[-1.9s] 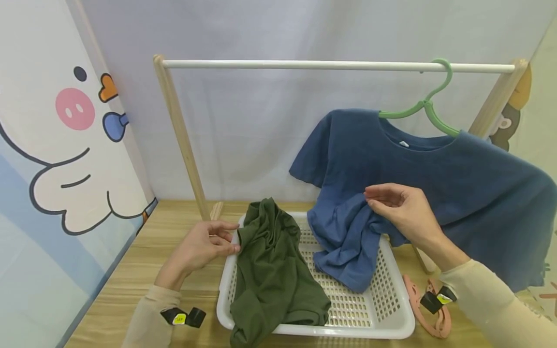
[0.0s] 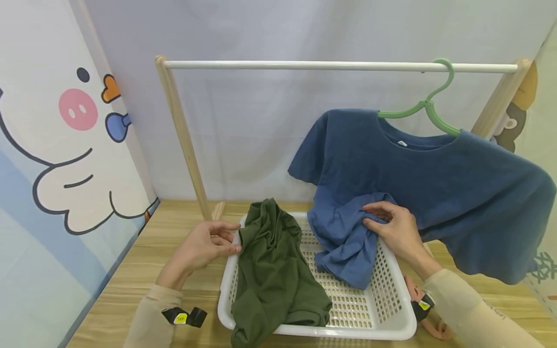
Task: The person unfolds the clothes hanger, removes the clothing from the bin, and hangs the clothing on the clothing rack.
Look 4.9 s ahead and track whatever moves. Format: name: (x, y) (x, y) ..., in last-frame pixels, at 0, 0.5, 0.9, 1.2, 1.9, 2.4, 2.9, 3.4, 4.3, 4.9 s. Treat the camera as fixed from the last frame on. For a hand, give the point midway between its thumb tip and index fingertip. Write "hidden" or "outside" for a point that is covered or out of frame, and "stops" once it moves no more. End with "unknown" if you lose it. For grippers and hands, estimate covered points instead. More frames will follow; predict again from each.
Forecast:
blue T-shirt: (407, 184) (407, 183) (389, 189) (391, 187) (402, 157) (408, 169) (411, 183) (412, 181) (413, 182) (419, 183)
right hand: (354, 212) (357, 205) (368, 175) (376, 157) (375, 171) (360, 186) (350, 213) (354, 204) (358, 207) (375, 200)

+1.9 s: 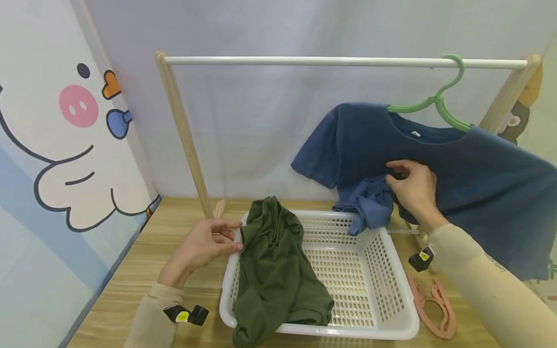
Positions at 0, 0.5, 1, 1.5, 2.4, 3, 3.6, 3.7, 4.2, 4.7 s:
blue T-shirt: (405, 155) (411, 167) (414, 180) (414, 179) (415, 180) (422, 181) stops
right hand: (377, 169) (362, 183) (352, 211) (356, 202) (360, 205) (377, 198) (416, 214) (419, 217) (419, 240) (417, 252)

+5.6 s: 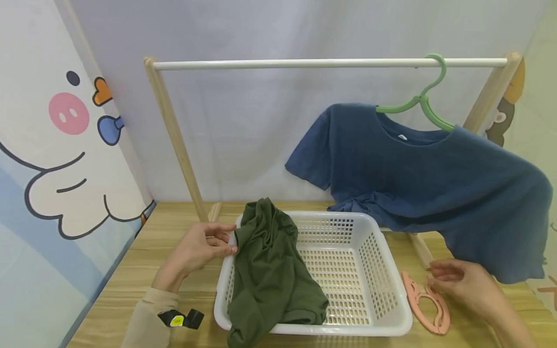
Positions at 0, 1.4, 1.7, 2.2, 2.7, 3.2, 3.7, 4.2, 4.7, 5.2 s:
pink folding hanger: (426, 304) (431, 314) (427, 298) (421, 255) (392, 222) (354, 226) (354, 228) (346, 232) (325, 247) (320, 253)
left hand: (236, 234) (236, 235) (236, 234) (236, 234) (236, 234) (236, 234) (235, 215) (264, 212) (298, 224) (301, 227)
right hand: (416, 266) (408, 270) (412, 259) (420, 230) (403, 200) (364, 206) (361, 207) (353, 210) (332, 223) (325, 228)

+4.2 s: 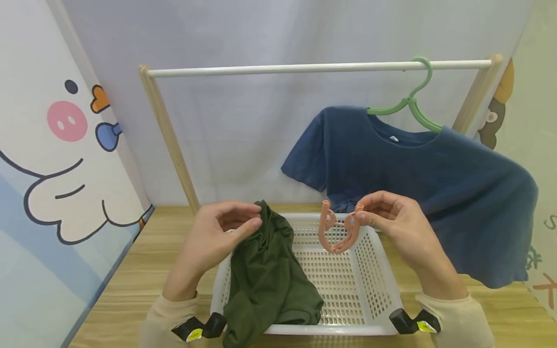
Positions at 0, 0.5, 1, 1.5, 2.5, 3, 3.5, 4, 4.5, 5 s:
pink folding hanger: (339, 232) (317, 246) (312, 252) (310, 249) (309, 218) (306, 207) (307, 213) (300, 221) stops
left hand: (259, 214) (292, 225) (296, 228) (280, 221) (247, 208) (243, 206) (252, 215) (262, 229) stops
right hand: (348, 211) (327, 224) (320, 229) (333, 221) (360, 204) (362, 203) (363, 202) (354, 206) (351, 207) (347, 210)

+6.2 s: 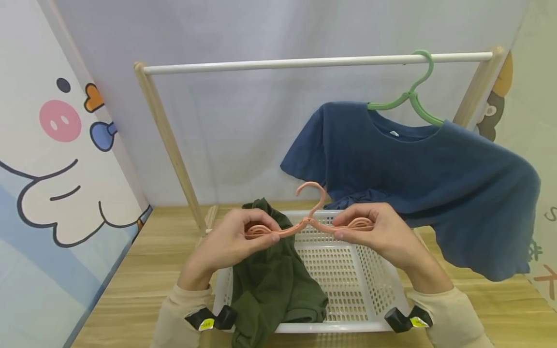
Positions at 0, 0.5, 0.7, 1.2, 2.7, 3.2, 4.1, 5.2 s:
pink folding hanger: (307, 220) (306, 214) (306, 213) (306, 208) (286, 199) (277, 188) (272, 185) (285, 201)
left hand: (276, 233) (278, 233) (278, 233) (280, 228) (268, 215) (260, 208) (255, 206) (264, 217)
right hand: (329, 227) (326, 224) (324, 224) (323, 222) (349, 204) (356, 206) (356, 205) (349, 223)

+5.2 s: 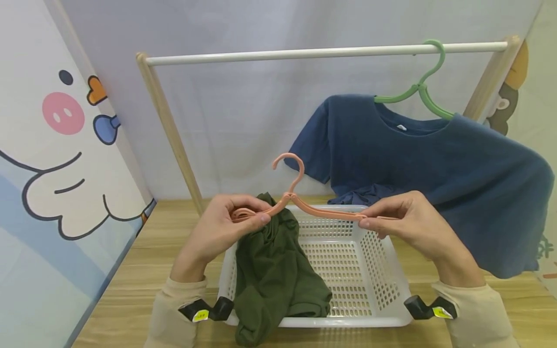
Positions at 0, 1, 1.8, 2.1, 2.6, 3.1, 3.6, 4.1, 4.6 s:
pink folding hanger: (289, 196) (295, 193) (301, 192) (307, 189) (318, 182) (328, 174) (329, 170) (328, 174) (323, 176)
left hand: (268, 212) (256, 209) (249, 196) (249, 197) (241, 202) (240, 209) (245, 218) (250, 212) (247, 209)
right hand: (354, 219) (360, 218) (364, 215) (371, 212) (380, 208) (388, 203) (389, 202) (388, 205) (381, 201)

